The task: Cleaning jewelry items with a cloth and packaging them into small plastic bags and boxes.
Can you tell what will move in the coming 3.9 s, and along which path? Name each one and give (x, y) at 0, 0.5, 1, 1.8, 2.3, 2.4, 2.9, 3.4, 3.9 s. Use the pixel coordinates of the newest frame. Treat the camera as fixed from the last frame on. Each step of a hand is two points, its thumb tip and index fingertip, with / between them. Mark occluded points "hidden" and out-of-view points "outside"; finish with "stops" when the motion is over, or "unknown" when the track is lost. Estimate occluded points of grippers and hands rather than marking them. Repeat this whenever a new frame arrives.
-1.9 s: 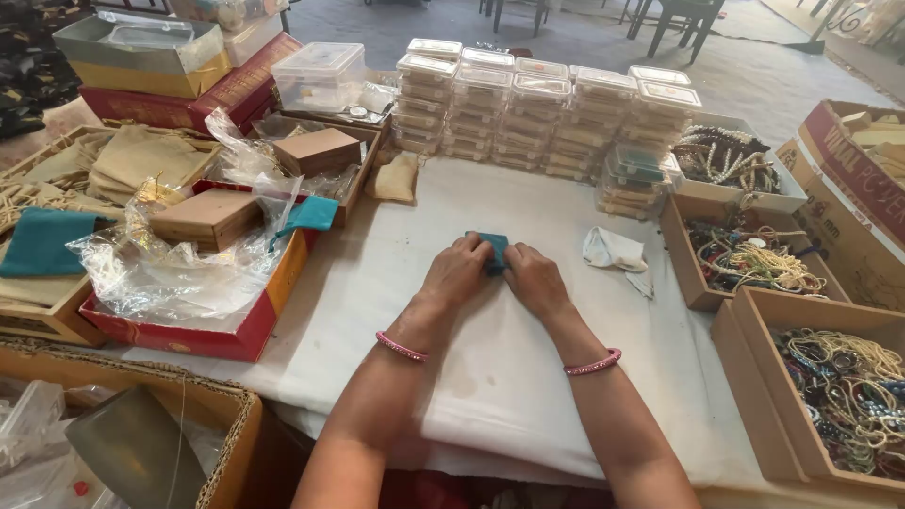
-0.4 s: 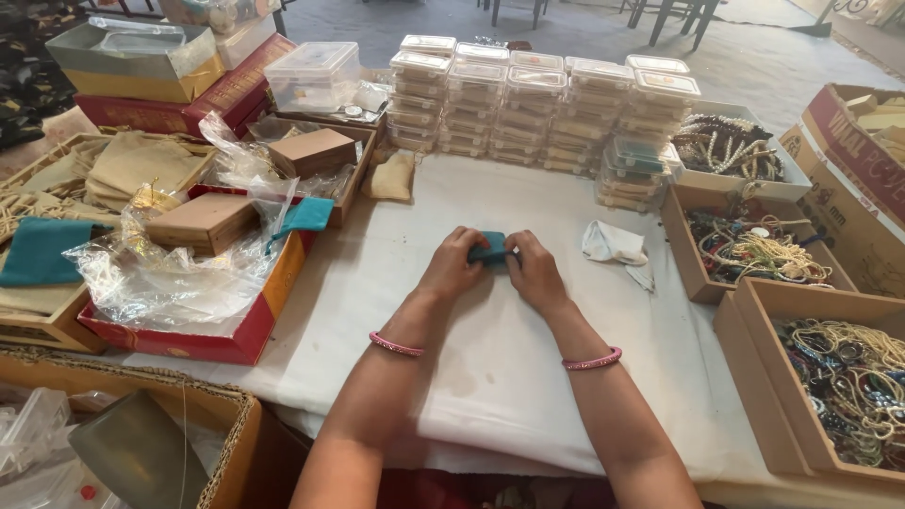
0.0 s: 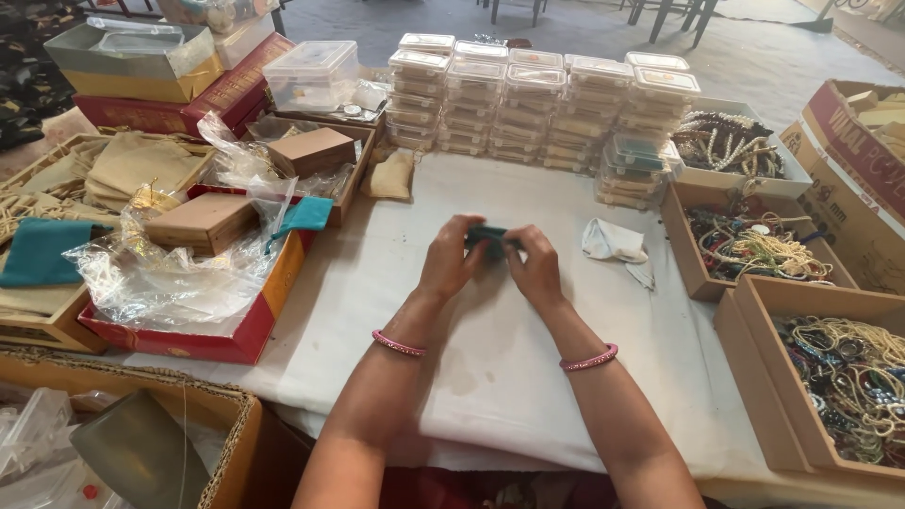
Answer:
left hand: (485, 241)/(480, 218) (489, 260)/(481, 232) (478, 272)/(480, 257) (473, 263)/(478, 251) (476, 250)/(475, 253) (483, 262)/(478, 261) stops
right hand: (507, 243)/(509, 236) (511, 249)/(517, 241) (501, 254)/(497, 246) (505, 268)/(509, 253) (510, 268)/(514, 255) (511, 266)/(510, 257) (521, 259)/(511, 260) (515, 257)/(510, 249) (515, 246)/(515, 227)

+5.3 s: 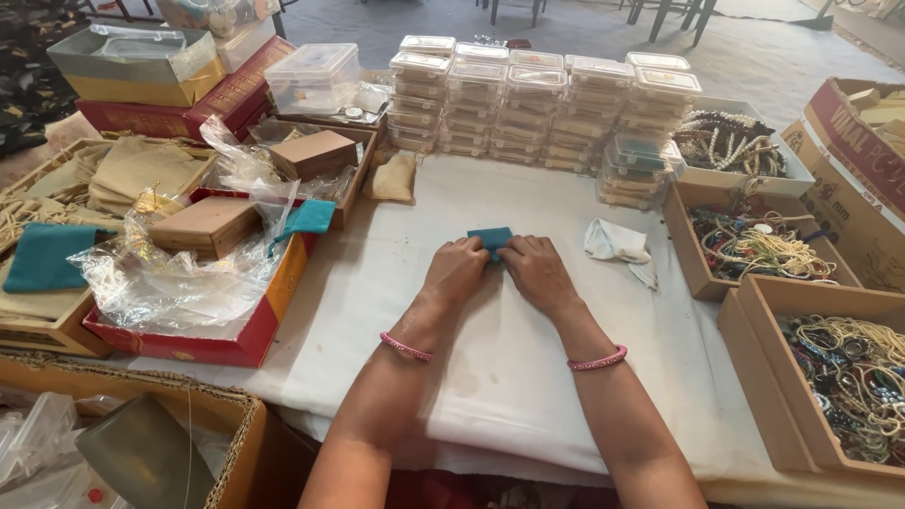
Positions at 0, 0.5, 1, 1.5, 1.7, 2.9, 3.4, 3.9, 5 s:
teal fabric pouch: (491, 242) (496, 258) (493, 261) (500, 264) (500, 262) (493, 254) (499, 255) (492, 251) (486, 248)
left hand: (490, 264)/(483, 265) (487, 252)/(493, 244) (485, 253)/(491, 242) (486, 259)/(495, 245) (487, 261)/(495, 248) (485, 266)/(485, 252) (489, 266)/(488, 253) (490, 260)/(484, 241) (488, 253)/(480, 245)
right hand: (507, 263)/(500, 251) (505, 255)/(503, 253) (504, 258)/(497, 246) (503, 261)/(507, 240) (502, 263)/(506, 243) (504, 271)/(512, 262) (511, 265)/(507, 240) (507, 256)/(508, 234) (496, 253)/(503, 244)

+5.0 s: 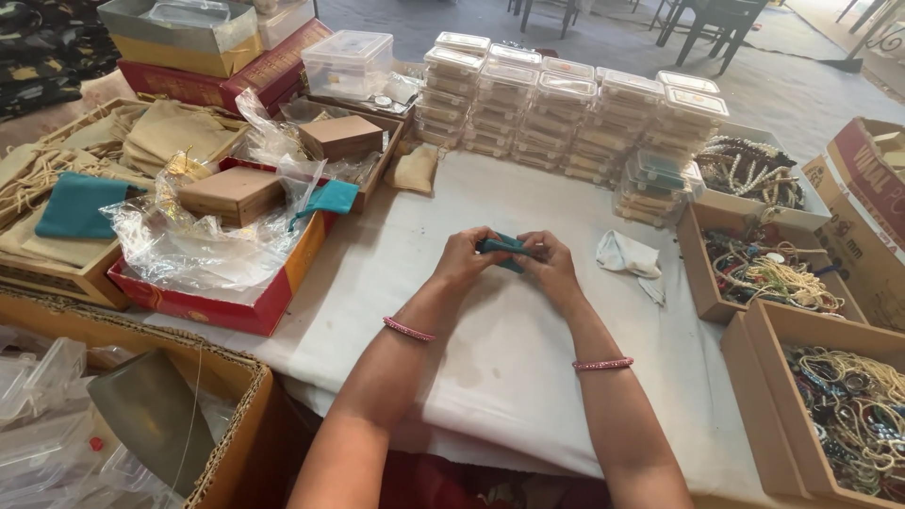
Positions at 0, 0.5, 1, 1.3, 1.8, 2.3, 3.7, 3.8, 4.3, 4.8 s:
teal fabric pouch: (506, 250) (504, 249) (501, 250) (502, 253) (500, 250) (503, 258) (581, 255) (580, 255) (594, 251) (593, 253)
small clear plastic hinged box: hidden hidden hidden hidden hidden hidden (53, 372) (31, 376) (358, 255) (534, 273)
left hand: (508, 256)/(501, 247) (505, 249)/(502, 231) (506, 247)/(497, 240) (506, 247)/(495, 240) (502, 241)/(496, 236) (488, 258)/(480, 240) (81, 407)/(38, 410) (29, 392)/outside (395, 261)/(371, 250) (547, 308)/(542, 246)
right hand: (516, 257)/(524, 249) (516, 254)/(518, 239) (515, 254)/(514, 251) (514, 249)/(518, 244) (510, 255)/(504, 243) (502, 260)/(505, 248) (568, 259)/(577, 248) (569, 261)/(576, 248) (589, 258)/(585, 248) (612, 247)/(633, 233)

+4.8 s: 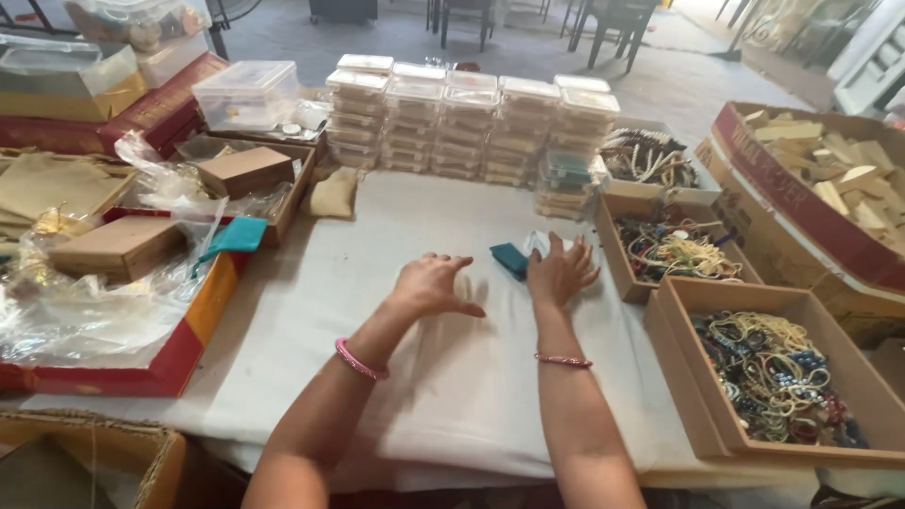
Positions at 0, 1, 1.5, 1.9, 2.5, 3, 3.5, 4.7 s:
white cleaning cloth: (544, 245) (439, 266) (440, 260) (415, 285) (415, 295) (447, 268) (451, 267) (444, 274)
small clear plastic hinged box: (461, 284) (433, 273) (435, 275) (452, 267) (461, 262) (440, 274) stops
left hand: (477, 316)/(466, 257) (439, 303)/(414, 221) (443, 304)/(428, 236) (452, 294)/(457, 260) (444, 277)/(460, 252) (444, 287)/(432, 246) (447, 311)/(438, 239) (448, 308)/(435, 233)
right hand: (534, 250)/(552, 234) (448, 266)/(439, 251) (440, 273)/(431, 261) (421, 281)/(403, 281) (418, 295)/(401, 299) (464, 270)/(458, 255) (455, 267)/(459, 258) (444, 274)/(447, 257)

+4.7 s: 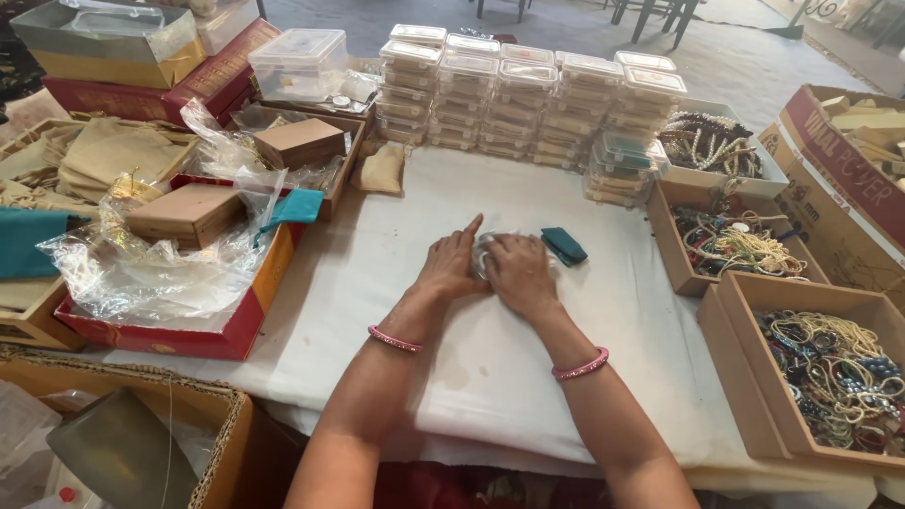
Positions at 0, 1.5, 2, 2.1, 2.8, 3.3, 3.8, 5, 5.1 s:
white cleaning cloth: (485, 257) (492, 248) (492, 225) (491, 226) (517, 239) (498, 228) (483, 232) (489, 251) (493, 248)
small clear plastic hinged box: (484, 260) (481, 260) (479, 244) (478, 245) (487, 240) (481, 244) (481, 240) (471, 227) (474, 224)
left hand: (490, 293)/(480, 215) (482, 290)/(473, 215) (464, 266)/(482, 200) (459, 262)/(485, 201) (459, 262)/(481, 201) (457, 259)/(481, 200) (460, 264)/(479, 197) (469, 241)/(421, 184) (471, 248)/(429, 183)
right hand: (490, 258)/(492, 241) (501, 257)/(497, 259) (494, 257)/(472, 239) (498, 253)/(475, 234) (516, 256)/(516, 249) (502, 251)/(491, 228) (486, 257)/(470, 233) (493, 263)/(489, 252) (493, 255)/(490, 244)

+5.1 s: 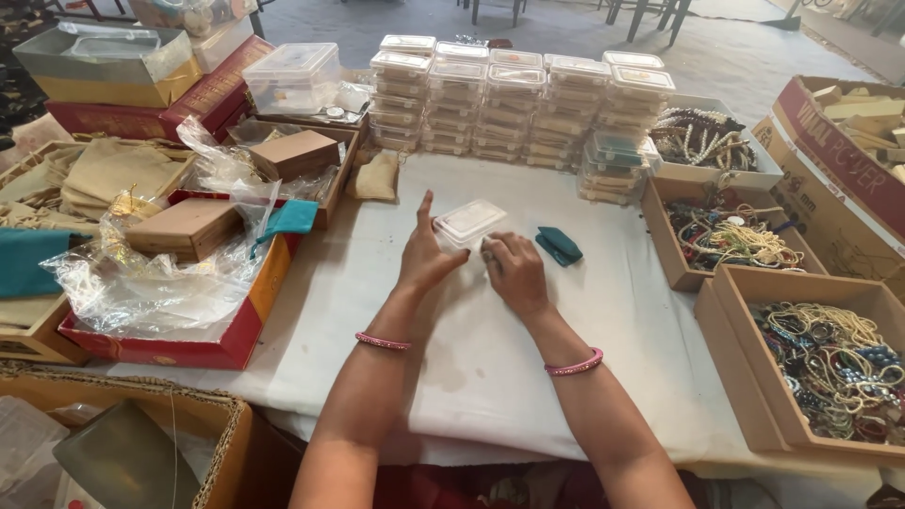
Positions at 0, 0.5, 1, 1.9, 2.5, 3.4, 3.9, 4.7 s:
white cleaning cloth: (488, 250) (489, 230) (487, 229) (478, 230) (475, 226) (474, 223) (469, 227) (470, 240)
small clear plastic hinged box: (468, 228) (479, 233) (478, 257) stops
left hand: (466, 252)/(422, 189) (489, 255)/(475, 229) (457, 223)/(477, 224) (454, 211)/(476, 226) (449, 209)/(483, 217) (453, 213)/(486, 221) (449, 212)/(483, 222) (443, 211)/(477, 222)
right hand: (488, 258)/(485, 247) (497, 241)/(493, 224) (494, 241)/(493, 218) (486, 251)/(473, 232) (490, 243)/(488, 226) (491, 244)/(487, 223) (481, 250)/(467, 236) (479, 260)/(468, 248)

